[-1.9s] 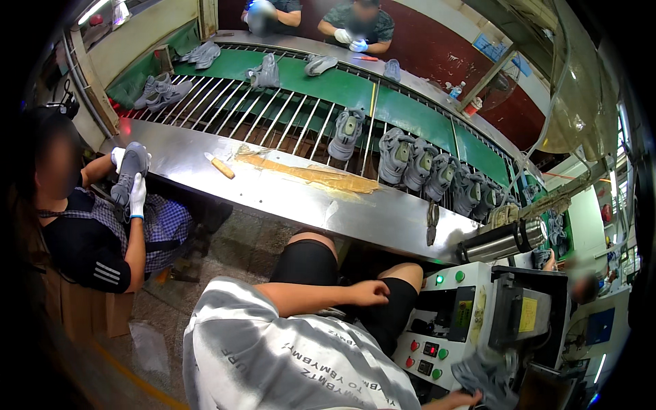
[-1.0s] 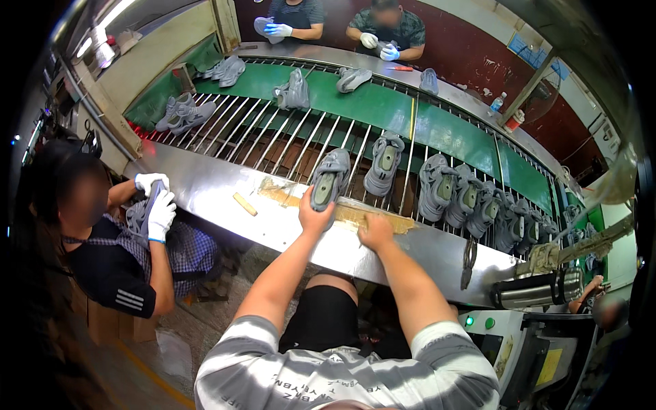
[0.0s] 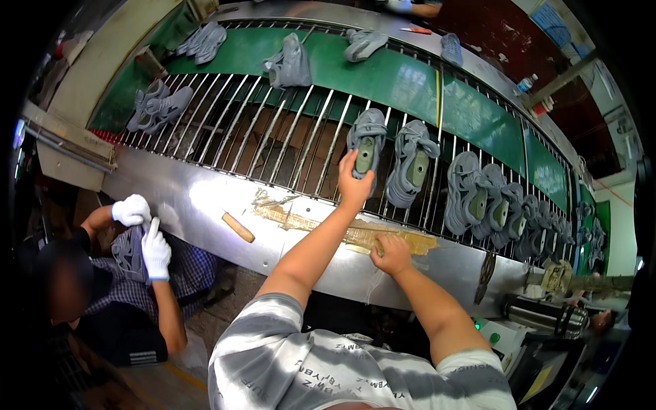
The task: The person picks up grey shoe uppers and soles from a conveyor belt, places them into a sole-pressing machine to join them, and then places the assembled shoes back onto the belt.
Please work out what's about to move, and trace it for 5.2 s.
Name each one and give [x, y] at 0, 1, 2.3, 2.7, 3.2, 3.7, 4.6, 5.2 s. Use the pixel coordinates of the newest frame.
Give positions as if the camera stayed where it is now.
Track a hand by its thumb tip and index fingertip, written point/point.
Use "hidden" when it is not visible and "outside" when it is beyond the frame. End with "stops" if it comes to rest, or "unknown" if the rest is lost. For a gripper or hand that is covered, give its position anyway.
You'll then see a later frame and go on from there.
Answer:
grey sneaker on green last: [289, 64] [290, 63] [295, 219] [364, 357] outside outside outside outside
left hand: [370, 172]/[358, 151] [286, 87]/[282, 94] [281, 234]/[290, 244] [348, 372]/[335, 370] [398, 382]/[389, 378] [377, 264]/[372, 274] [397, 277]/[396, 281] [435, 407]/[432, 405]
right hand: [376, 248]/[379, 237] [375, 248]/[378, 240] [360, 237]/[369, 227] [382, 312]/[358, 303] [457, 409]/[462, 392] outside outside outside

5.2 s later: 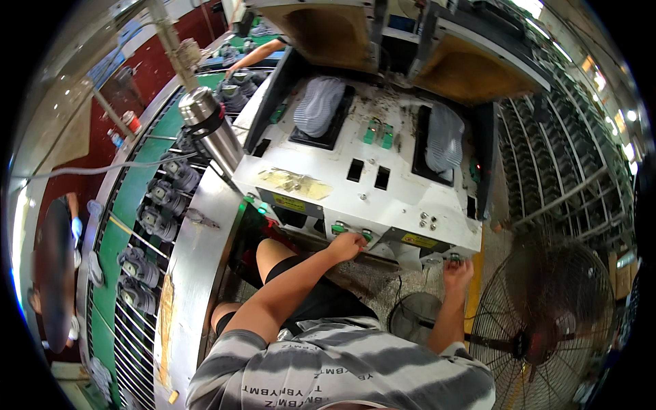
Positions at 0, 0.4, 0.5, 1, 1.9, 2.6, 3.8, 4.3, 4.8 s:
grey sneaker on green last: [319, 106] [319, 106] [319, 106] [328, 95] [151, 299] [156, 338] [128, 296] stops
left hand: [361, 242]/[361, 244] [219, 267]/[222, 268] [195, 300]/[198, 300] [194, 320]/[199, 320] [164, 338]/[163, 318] [173, 342]/[164, 349] [148, 301]/[140, 313] [175, 306]/[164, 310] [187, 309]/[176, 311]
right hand: [466, 260]/[460, 266] [323, 220]/[329, 211] [305, 164]/[315, 147] [311, 102]/[344, 91] [205, 302]/[189, 290] [391, 177]/[397, 175] [385, 184]/[391, 185] [379, 184]/[385, 187] [376, 183]/[382, 183]

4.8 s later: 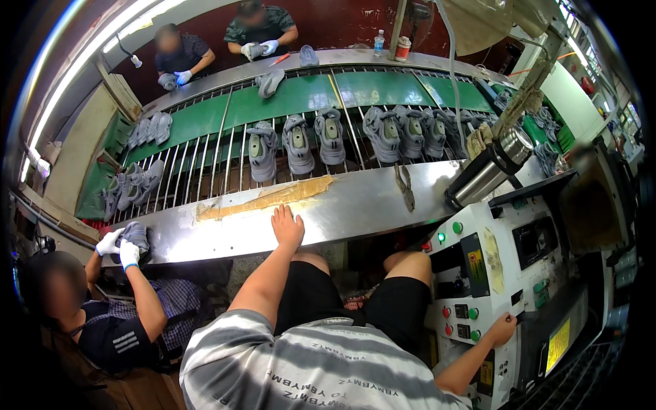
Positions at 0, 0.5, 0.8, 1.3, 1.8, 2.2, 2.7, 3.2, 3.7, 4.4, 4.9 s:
grey sneaker on green last: hidden hidden hidden hidden [556, 336] [557, 331] [566, 336] [531, 314] [279, 215] [249, 204] [247, 192]
left hand: [297, 217]/[286, 206] [295, 220]/[285, 210] [297, 220]/[286, 209] [296, 220]/[288, 211] [290, 216]/[281, 206] [288, 231]/[281, 219] [300, 271]/[287, 255] [383, 299]/[382, 274] [277, 242]/[270, 226] [268, 241]/[252, 221] [230, 167]/[230, 147]
right hand: [510, 313]/[509, 316] outside outside outside [531, 344]/[542, 342] [555, 328]/[562, 340] [554, 336]/[560, 354] [510, 326]/[518, 316] [357, 270]/[349, 250] [307, 222]/[307, 207] [299, 223]/[299, 210]

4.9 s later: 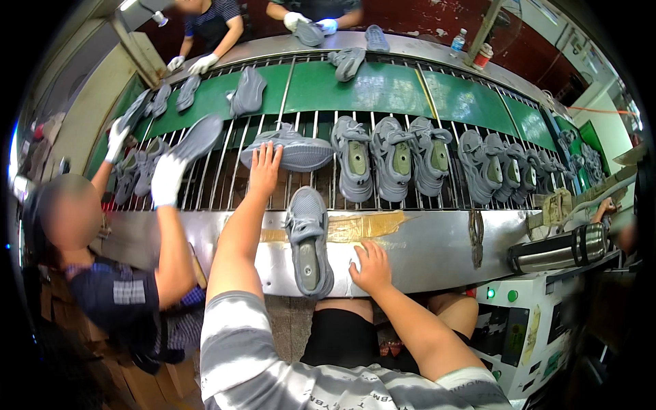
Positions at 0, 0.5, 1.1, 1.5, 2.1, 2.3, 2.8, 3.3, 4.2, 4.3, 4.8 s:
grey sneaker on green last: [309, 241] [309, 241] [309, 241] [303, 267] [305, 159] [307, 153] [340, 171] stops
grey sneaker on green last: [289, 152] [267, 157] [316, 343] [463, 331] [456, 353] [457, 355] [474, 366] outside [543, 396] stops
left hand: [274, 168]/[277, 144] [255, 174]/[245, 141] [295, 352]/[329, 331] [336, 298]/[299, 281] [308, 187]/[284, 172] [307, 187]/[282, 172] [371, 264]/[364, 245] [362, 254]/[355, 236] [354, 253]/[347, 235] [354, 252]/[346, 235] [464, 375]/[463, 371]
right hand: [355, 263]/[358, 248] [352, 262]/[356, 247] [365, 338]/[343, 305] [488, 334]/[465, 311] [465, 349]/[443, 339] [465, 351]/[441, 342] [490, 376]/[477, 352] outside [554, 390]/[558, 393] [554, 390]/[558, 393] outside

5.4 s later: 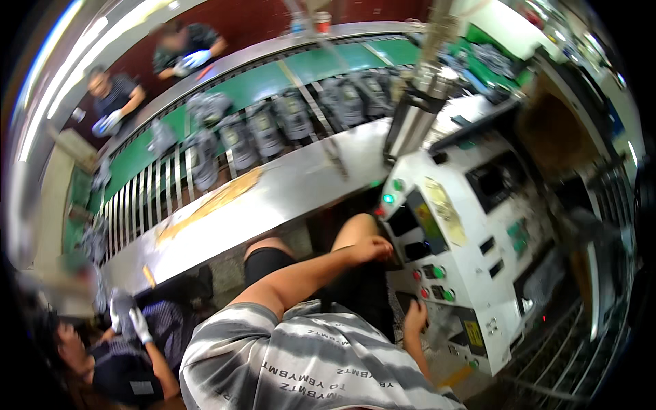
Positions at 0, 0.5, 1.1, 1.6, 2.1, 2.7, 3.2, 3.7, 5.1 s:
grey sneaker on green last: [208, 107] [208, 107] [216, 102] [214, 108] [213, 101] [220, 99] [203, 106] [245, 184] [502, 174]
left hand: [382, 247]/[386, 251] [203, 143]/[215, 138] [214, 111]/[220, 114] [217, 116]/[221, 122] [214, 105]/[212, 112] [220, 96]/[217, 103] [189, 117]/[196, 117] [225, 215]/[232, 204] [283, 203]/[282, 206]
right hand: [413, 302]/[411, 305] [267, 178]/[270, 166] [265, 180]/[268, 167] [261, 181]/[265, 169] [260, 181]/[264, 168] [258, 181]/[262, 169] [257, 183]/[261, 170] [275, 184]/[282, 171] [499, 158]/[518, 171]

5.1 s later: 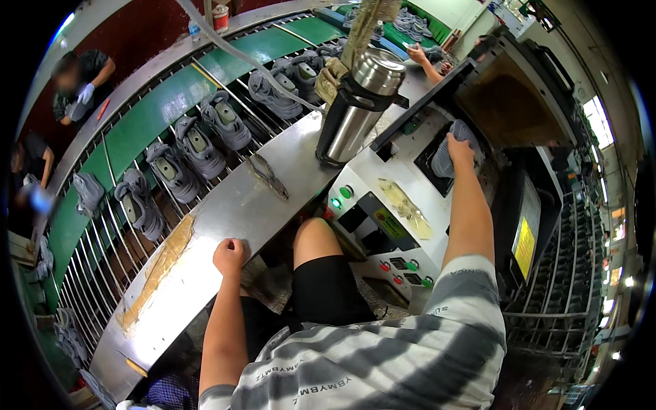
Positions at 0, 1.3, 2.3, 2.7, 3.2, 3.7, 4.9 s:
grey sneaker on green last: hidden [505, 257] [526, 258] [428, 236] [123, 253] [117, 235] [117, 235]
grey sneaker on green last: [88, 194] [88, 194] [88, 194] [88, 194] [88, 194] [88, 194] [92, 178]
left hand: [233, 239]/[233, 242] [259, 232]/[256, 235] [275, 245]/[274, 245] [316, 290]/[326, 262] [121, 274]/[119, 265] [122, 252]/[112, 248] [91, 194]/[94, 191]
right hand: [449, 135]/[468, 142] [441, 259]/[447, 251] [502, 256]/[521, 265] [416, 274]/[416, 255] [186, 253]/[178, 233] [186, 256]/[178, 243] [183, 263]/[174, 247]

